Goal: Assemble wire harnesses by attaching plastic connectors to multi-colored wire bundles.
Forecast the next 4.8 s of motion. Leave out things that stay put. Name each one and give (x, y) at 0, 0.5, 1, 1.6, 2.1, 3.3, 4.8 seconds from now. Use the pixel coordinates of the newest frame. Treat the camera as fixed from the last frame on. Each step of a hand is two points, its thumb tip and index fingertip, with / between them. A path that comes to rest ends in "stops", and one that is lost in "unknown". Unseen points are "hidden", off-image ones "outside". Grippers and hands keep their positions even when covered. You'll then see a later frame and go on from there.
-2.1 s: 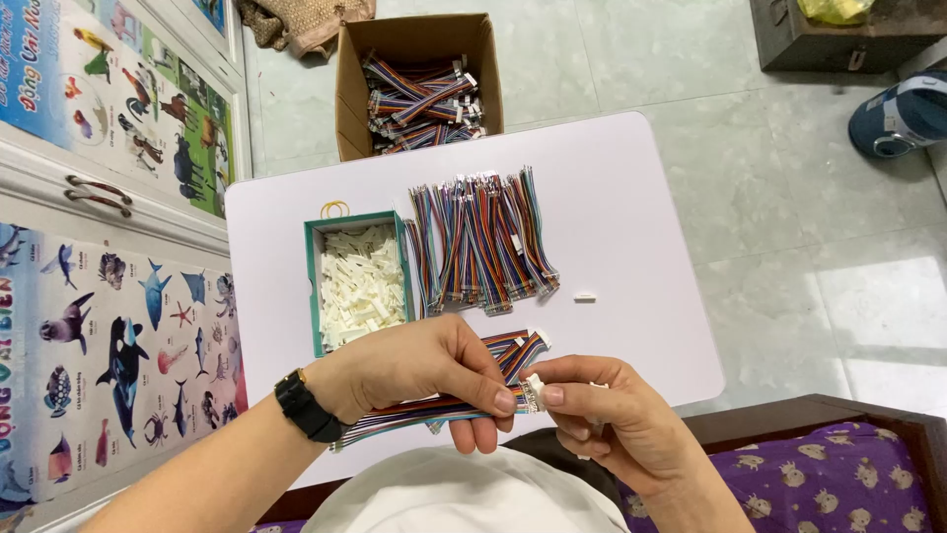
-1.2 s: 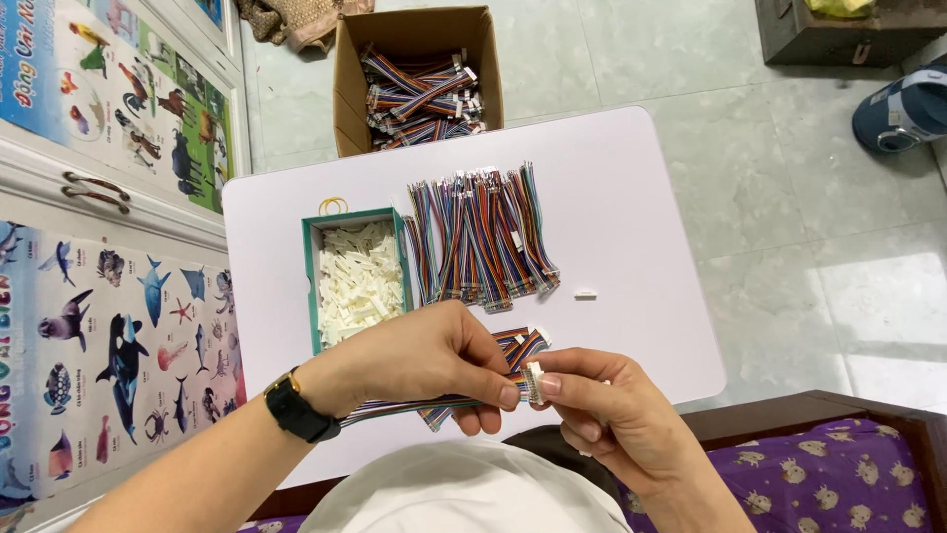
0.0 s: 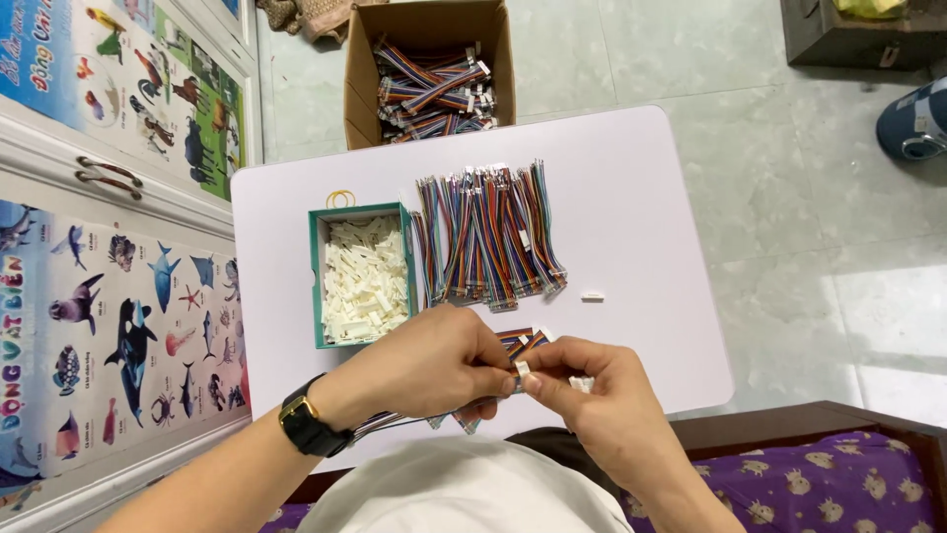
multi-colored wire bundle: (429, 406) (471, 365) (472, 365) (472, 366) (496, 345) (496, 345) hidden
white plastic connector: (522, 370) (524, 350) (523, 355) (512, 354) hidden hidden hidden
multi-colored wire bundle: hidden hidden hidden hidden hidden (497, 317) (460, 380)
handful of white connectors: (582, 383) (585, 366) (580, 367) (570, 368) hidden hidden (578, 356)
left hand: (510, 388)/(489, 415) (505, 377)/(494, 402) (499, 376)/(485, 392) (501, 377)/(487, 395) (484, 355)/(487, 355) (485, 240)/(508, 234) (515, 324)/(531, 326)
right hand: (527, 390)/(517, 377) (535, 362)/(531, 349) (534, 364)/(525, 347) (521, 368)/(516, 350) (506, 302)/(508, 307) (505, 405)/(494, 413) (586, 305)/(547, 282)

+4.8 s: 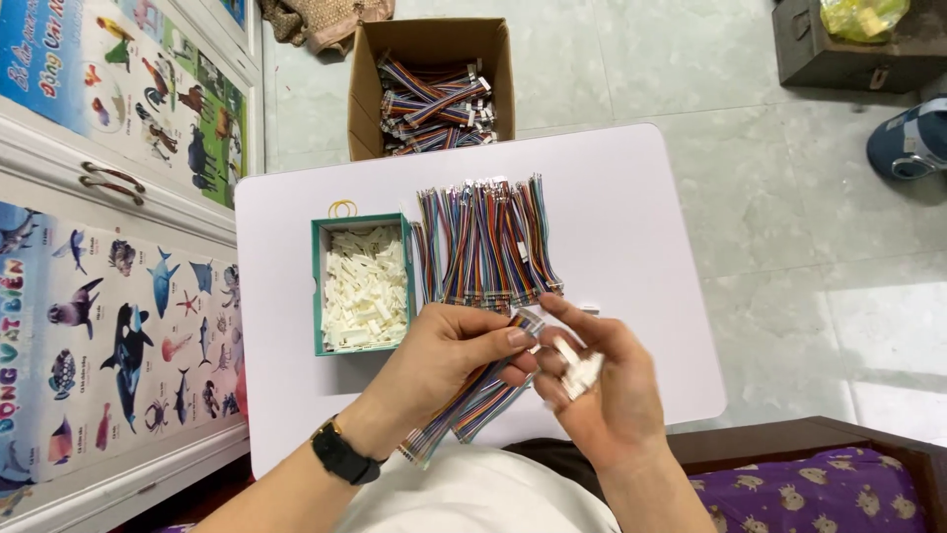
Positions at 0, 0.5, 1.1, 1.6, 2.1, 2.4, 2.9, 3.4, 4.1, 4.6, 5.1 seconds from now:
multi-colored wire bundle: (462, 391) (450, 397) (454, 406) (448, 411) (434, 405) (435, 401) (436, 395) (437, 393) stops
white plastic connector: hidden hidden (548, 338) (527, 367) (531, 383) (533, 380) (529, 375) (528, 378) (522, 372) (518, 369) (515, 365)
handful of white connectors: (579, 370) (582, 368) (572, 378) (570, 404) (587, 414) (588, 411) (591, 410) (591, 415) (572, 379) (565, 379) (559, 375)
left hand: (517, 337)/(533, 339) (507, 360)/(521, 362) (512, 375)/(524, 380) (515, 388)/(526, 390) (504, 403)/(505, 417) (502, 403)/(502, 416) (496, 396)/(498, 410) (499, 398)/(497, 413) (503, 402)/(492, 413) (496, 382)/(483, 415) (505, 377)/(486, 410)
right hand: (587, 320)/(549, 296) (575, 336)/(549, 306) (546, 344)/(527, 322) (533, 370)/(515, 352) (547, 390)/(522, 370) (547, 385)/(526, 367) (540, 380)/(525, 367) (539, 384)/(526, 369) (531, 380)/(524, 368) (520, 385)/(513, 367) (519, 380)/(510, 361)

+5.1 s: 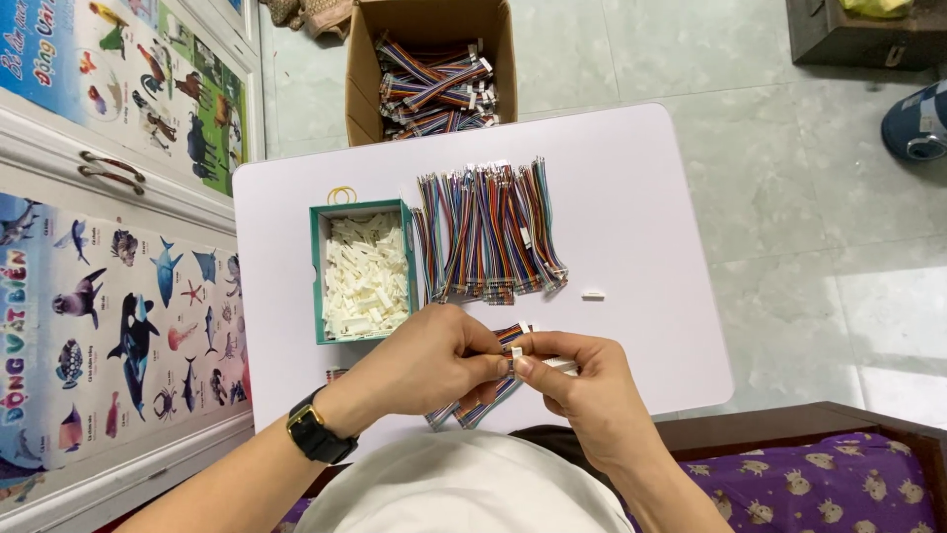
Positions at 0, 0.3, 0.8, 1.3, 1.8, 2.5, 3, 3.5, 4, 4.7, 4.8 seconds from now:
multi-colored wire bundle: (436, 378) (451, 365) (477, 356) (458, 358) (460, 345) (460, 345) (460, 345) (460, 345) (460, 345) hidden hidden
white plastic connector: (516, 355) (521, 353) (521, 347) (521, 331) (521, 331) hidden hidden hidden hidden hidden hidden
multi-colored wire bundle: hidden hidden hidden hidden (544, 220) (536, 233) (576, 254) (512, 265) (495, 299) (496, 391) (493, 395)
handful of white connectors: (561, 364) (567, 360) (564, 362) hidden hidden (567, 372) (580, 375) hidden hidden hidden hidden
left hand: (506, 367)/(486, 400) (503, 375)/(492, 397) (509, 365)/(493, 387) (489, 351)/(485, 346) (484, 321)/(483, 319) (539, 287)/(562, 283) (548, 335)/(574, 323) (523, 281)/(540, 292) (476, 221)/(496, 228) (544, 338)/(542, 351) (540, 339)/(551, 344)
right hand: (520, 370)/(511, 351) (525, 364)/(520, 352) (523, 358)/(517, 346) (557, 314)/(550, 332) (559, 284)/(563, 283) (562, 320)/(521, 322) (566, 334)/(559, 365) (536, 347)/(522, 364) (520, 378)/(508, 396) (564, 290)/(540, 315) (557, 290)/(545, 313)

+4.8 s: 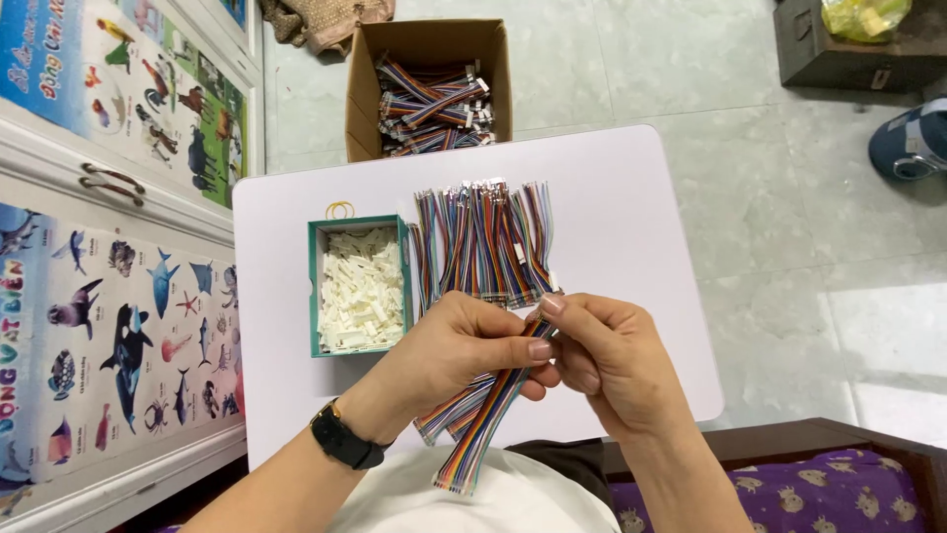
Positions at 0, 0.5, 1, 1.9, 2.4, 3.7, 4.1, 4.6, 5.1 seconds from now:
multi-colored wire bundle: (493, 406) (484, 403) (465, 378) (450, 416) (450, 415) (439, 407) (434, 405) (432, 402) (438, 393)
handful of white connectors: hidden hidden (574, 356) (574, 408) (573, 417) (599, 419) (594, 422) (590, 401) (585, 382)
left hand: (540, 351)/(551, 356) (537, 353)/(543, 361) (514, 322)/(530, 329) (512, 394)/(517, 404) (518, 389)/(527, 400) (510, 405)/(508, 421) (505, 404)/(503, 418) (507, 406)/(498, 420) (516, 393)/(501, 410)
right hand: (557, 302)/(544, 325) (562, 303)/(533, 324) (582, 320)/(539, 286) (546, 383)/(534, 369) (531, 391)/(522, 375) (552, 391)/(535, 380) (544, 393)/(532, 378) (539, 395)/(534, 381) (533, 382)/(530, 372)

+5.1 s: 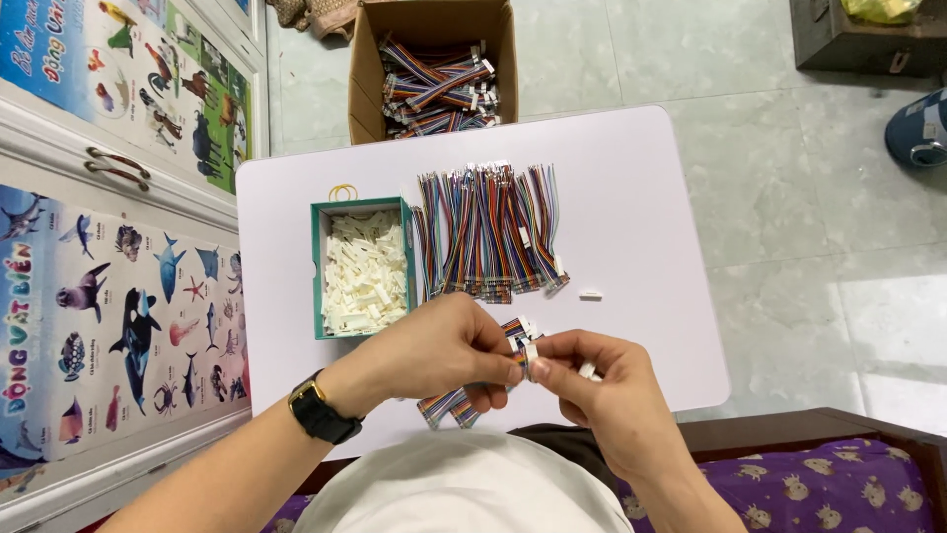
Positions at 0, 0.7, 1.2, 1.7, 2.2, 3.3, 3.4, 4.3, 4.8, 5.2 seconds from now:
multi-colored wire bundle: (441, 382) (439, 379) (441, 369) (445, 372) (448, 360) (436, 370) (435, 369) (433, 370) (436, 367) (460, 360)
white plastic connector: (531, 357) (527, 356) (528, 346) (532, 355) (533, 349) (526, 353) (523, 354) (516, 346) (512, 342) (510, 338)
handful of white connectors: (589, 372) (583, 365) (583, 359) (586, 368) hidden (577, 366) (572, 365) (567, 364) (562, 361) (560, 360)
left hand: (519, 381)/(504, 398) (510, 375)/(498, 400) (512, 361)/(519, 381) (513, 373)/(511, 395) (509, 359)/(490, 377) (503, 362)/(491, 383) (504, 364)/(489, 383) (503, 360)/(497, 377) (497, 362)/(488, 378) (494, 370)/(498, 334)
right hand: (536, 371)/(533, 362) (532, 371)/(525, 359) (538, 361)/(533, 349) (537, 372)/(525, 361) (542, 359)/(530, 347) (532, 366)/(525, 355) (533, 365)/(525, 354) (520, 361)/(514, 351) (520, 354)/(513, 344) (503, 287)/(530, 290)

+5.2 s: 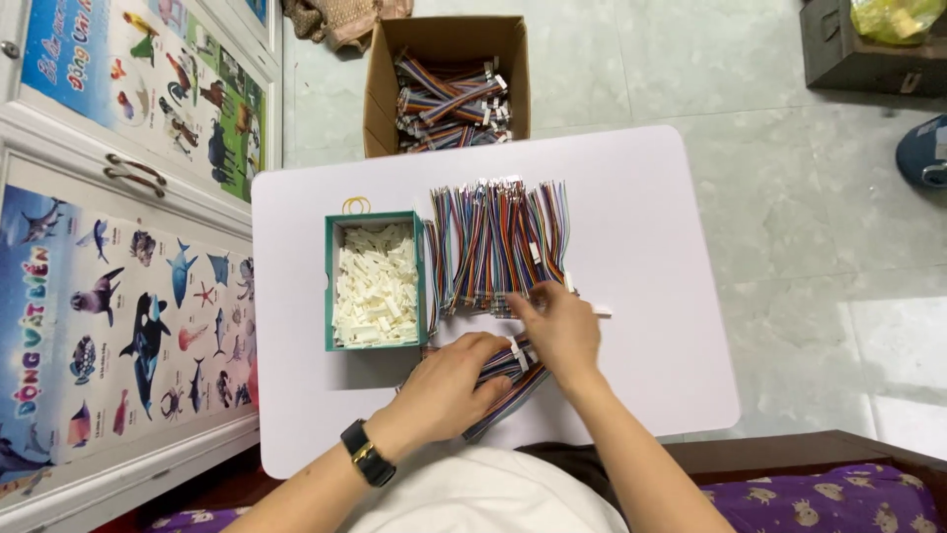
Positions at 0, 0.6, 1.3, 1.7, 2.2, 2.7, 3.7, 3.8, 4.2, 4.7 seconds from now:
multi-colored wire bundle: (513, 252) (522, 278) (495, 318) (486, 402) (475, 407) (463, 390) (453, 430) (445, 425) (441, 412) (441, 410)
handful of white connectors: (566, 373) (564, 372) hidden hidden hidden (574, 369) (581, 426) (582, 419) (588, 418) (592, 417)
left hand: (500, 381)/(504, 345) (518, 302)/(528, 313) (479, 251)/(500, 254) (539, 354)/(539, 363) (529, 350)/(536, 359) (513, 333)/(526, 335) (522, 425)/(529, 431) (512, 417)/(521, 426) (507, 407)/(510, 418) (491, 387)/(492, 400)
right hand: (509, 298)/(536, 300) (558, 319)/(524, 343) (514, 399)/(499, 412) (555, 305)/(527, 322) (555, 302)/(523, 332) (564, 299)/(528, 296) (536, 401)/(523, 388) (542, 394)/(530, 384) (550, 392)/(531, 380) (559, 416)/(545, 402)

